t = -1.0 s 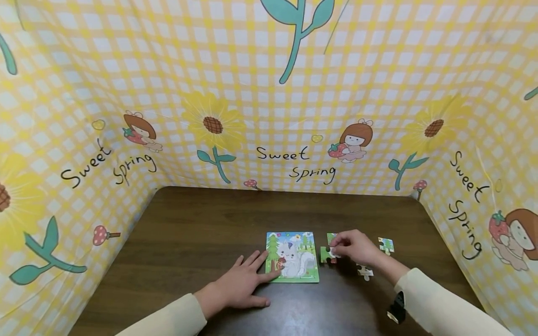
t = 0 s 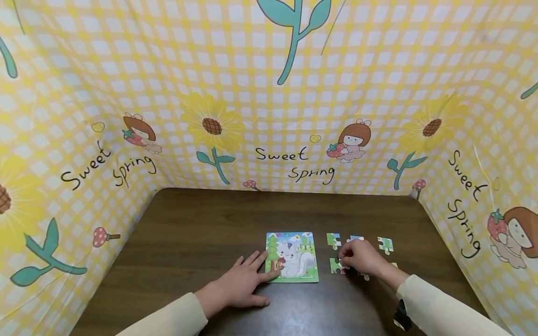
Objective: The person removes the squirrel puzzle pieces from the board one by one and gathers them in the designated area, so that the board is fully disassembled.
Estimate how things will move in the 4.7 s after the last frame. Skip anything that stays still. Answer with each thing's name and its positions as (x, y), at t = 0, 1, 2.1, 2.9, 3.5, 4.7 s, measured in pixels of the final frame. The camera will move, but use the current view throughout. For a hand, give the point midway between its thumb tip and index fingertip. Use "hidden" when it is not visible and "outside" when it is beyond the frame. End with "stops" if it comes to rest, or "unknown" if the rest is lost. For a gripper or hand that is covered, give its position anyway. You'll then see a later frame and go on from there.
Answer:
corner puzzle piece with white tail and grass: (308, 273) (308, 273) (307, 269) (309, 269) (356, 277) (399, 299)
left hand: (269, 284) (286, 290) unknown
right hand: (331, 260) (301, 260) (295, 263) (301, 257) (344, 265) (384, 287)

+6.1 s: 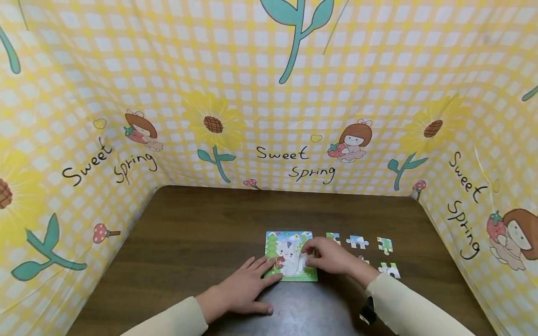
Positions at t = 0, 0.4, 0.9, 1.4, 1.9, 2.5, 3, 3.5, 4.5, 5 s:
white squirrel body edge puzzle piece: (292, 272) (292, 272) (292, 272) (292, 272) (289, 270) (295, 268) (328, 271) (361, 289) (370, 298) (369, 297)
right hand: (295, 256) (282, 260) (278, 263) (279, 263) (281, 264) (285, 258) (318, 263) (347, 282) (353, 286) (334, 271)

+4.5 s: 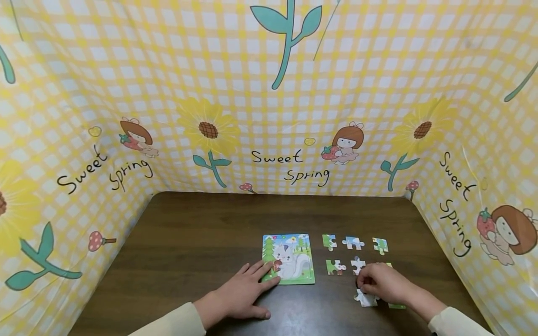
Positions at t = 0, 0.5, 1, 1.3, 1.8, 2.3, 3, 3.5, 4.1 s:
corner puzzle piece with tree trunk: (272, 273) (272, 273) (272, 273) (272, 273) (272, 273) (270, 270) (271, 268) (272, 268) (301, 267)
right hand: (349, 286) (330, 272) (281, 262) (266, 262) (262, 265) (261, 262) (262, 260) (265, 260) (293, 259)

